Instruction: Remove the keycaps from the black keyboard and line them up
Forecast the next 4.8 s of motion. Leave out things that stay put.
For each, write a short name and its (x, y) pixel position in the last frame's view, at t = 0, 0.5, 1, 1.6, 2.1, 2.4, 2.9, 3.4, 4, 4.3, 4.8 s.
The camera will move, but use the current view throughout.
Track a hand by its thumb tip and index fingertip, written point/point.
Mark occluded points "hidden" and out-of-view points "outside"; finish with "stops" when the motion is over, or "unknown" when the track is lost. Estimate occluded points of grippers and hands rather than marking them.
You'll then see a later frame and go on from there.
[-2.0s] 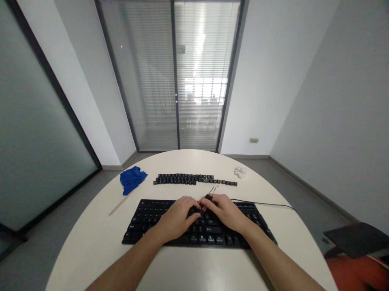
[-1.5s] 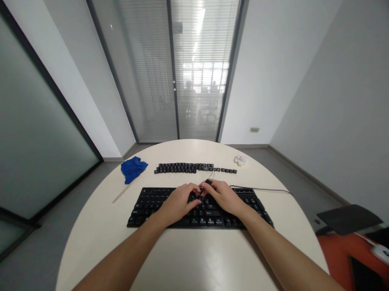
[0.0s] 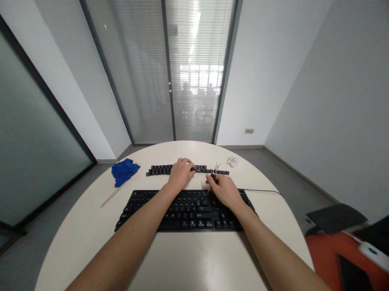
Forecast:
wire keycap puller with black handle: (213, 176) (213, 177) (213, 177) (204, 182) (195, 190) (190, 195) (193, 188) (196, 185) (196, 184) stops
left hand: (194, 172)/(195, 170) (192, 175)/(193, 172) (192, 176)/(192, 170) (191, 199)/(192, 192) (181, 200)/(187, 199) (181, 198)/(186, 199) (186, 206)/(189, 199) (188, 206)/(190, 200) (184, 200)/(188, 190) (185, 199)/(187, 194) (185, 198)/(189, 194)
right hand: (207, 176)/(208, 185) (207, 176)/(208, 185) (206, 176)/(207, 186) (197, 183)/(198, 192) (187, 195)/(189, 201) (182, 201)/(186, 205) (187, 192)/(190, 201) (190, 187)/(190, 197) (190, 186)/(188, 192) stops

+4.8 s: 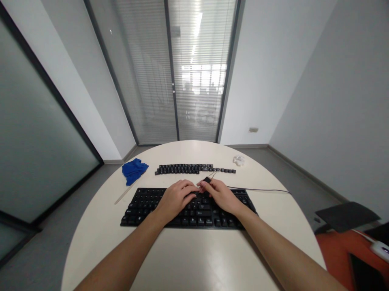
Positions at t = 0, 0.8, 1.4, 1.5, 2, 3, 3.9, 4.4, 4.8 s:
wire keycap puller with black handle: (207, 180) (218, 172) (221, 173) stops
small black keycap: (197, 189) (194, 186) (204, 170) (204, 170) stops
left hand: (195, 195)/(199, 191) (193, 189)/(197, 185) (204, 172)/(205, 170) (204, 172)/(205, 170) (202, 173)/(203, 171) (202, 173)/(203, 172) (206, 203)/(207, 194) (205, 201)/(206, 199) (205, 201)/(206, 199)
right hand: (202, 183)/(198, 188) (213, 175)/(214, 181) (218, 175)/(219, 181) stops

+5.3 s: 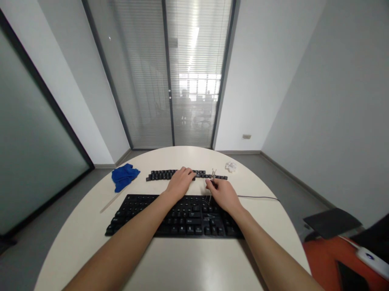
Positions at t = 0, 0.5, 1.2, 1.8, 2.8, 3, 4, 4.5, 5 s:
small black keycap: (194, 179) (196, 182) (198, 188) (196, 189) (196, 188) (195, 186) (194, 179) stops
left hand: (191, 179)/(196, 176) (197, 181)/(200, 180) (194, 190)/(197, 185) (194, 190)/(197, 188) (193, 191)/(196, 189) (194, 190)/(196, 187) (194, 180)/(195, 178) (193, 180)/(196, 178) (191, 198)/(191, 192)

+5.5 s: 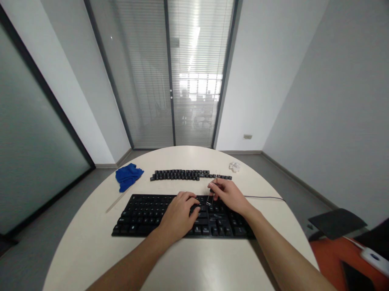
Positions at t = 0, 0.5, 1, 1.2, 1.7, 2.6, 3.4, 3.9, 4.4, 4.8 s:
wire keycap puller with black handle: (213, 188) (210, 190) (206, 194) (206, 194) (200, 198) (207, 201) (211, 191) (208, 191) (208, 188) (205, 191)
left hand: (198, 207)/(200, 205) (195, 207)/(201, 207) (190, 206)/(199, 202) (190, 207)/(199, 202) (190, 207)/(198, 204) (195, 205)/(201, 206) (199, 209)/(201, 206) (199, 208)/(202, 204) (199, 207)/(199, 198) (196, 199)/(194, 197)
right hand: (210, 184)/(210, 190) (206, 190)/(206, 196) (202, 197)/(202, 202) (201, 198)/(202, 203) (198, 202)/(198, 206) (205, 206)/(201, 207) (208, 196)/(206, 198) (206, 195)/(206, 198) (203, 190)/(205, 195) (201, 195)/(203, 200)

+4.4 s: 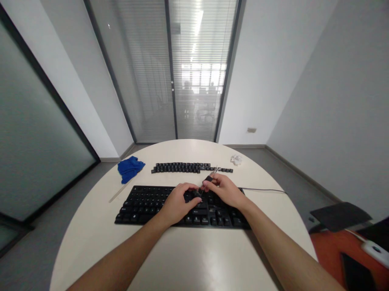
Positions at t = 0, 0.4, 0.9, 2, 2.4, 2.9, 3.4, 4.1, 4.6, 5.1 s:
wire keycap puller with black handle: (208, 179) (205, 183) (207, 179) (207, 182) (208, 179) (207, 177) (203, 179) (205, 186) (206, 188) (211, 184)
wide black keycap: (198, 192) (194, 189) (194, 188) (193, 188) (194, 187) (193, 187) (192, 186) (191, 185) (187, 182) (186, 180)
left hand: (199, 199)/(199, 189) (196, 190)/(194, 188) (196, 192)/(196, 188) (195, 192)/(196, 190) (194, 191)/(196, 185) (194, 191)/(195, 186) (194, 191)/(195, 185) (193, 189)/(193, 185) (189, 183)/(189, 181) (189, 182)/(189, 178)
right hand: (203, 182)/(205, 187) (200, 186)/(203, 191) (202, 181)/(203, 189) (202, 184)/(202, 189) (204, 182)/(205, 189) (203, 179)/(208, 184) (202, 180)/(210, 184) (199, 191)/(196, 186) (200, 190)/(196, 187) (207, 182)/(201, 182)

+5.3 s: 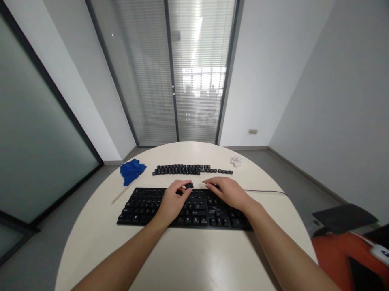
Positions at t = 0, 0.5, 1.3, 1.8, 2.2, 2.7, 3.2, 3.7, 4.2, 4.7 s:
wire keycap puller with black handle: (213, 186) (212, 185) (204, 185) (205, 186) (220, 174) (220, 170) (224, 163) (222, 165) (218, 172) (218, 174)
wide black keycap: (189, 186) (191, 190) (194, 188) (194, 189) (196, 187) (203, 170) (204, 173) stops
left hand: (191, 189)/(192, 183) (193, 193)/(194, 186) (192, 192)/(192, 188) (193, 192)/(195, 186) (193, 189)/(195, 184) (204, 174)/(206, 170) (202, 174)/(205, 172) (204, 175)/(205, 172) (194, 177)/(197, 173) (197, 176)/(199, 172)
right hand: (208, 186)/(203, 185) (210, 190)/(206, 190) (197, 187)/(195, 188) (197, 193)/(193, 187) (217, 172)/(210, 169) (220, 170)/(218, 165) (224, 165)/(223, 170) (220, 169)/(222, 174) (216, 176)/(217, 175) (216, 178)/(216, 175)

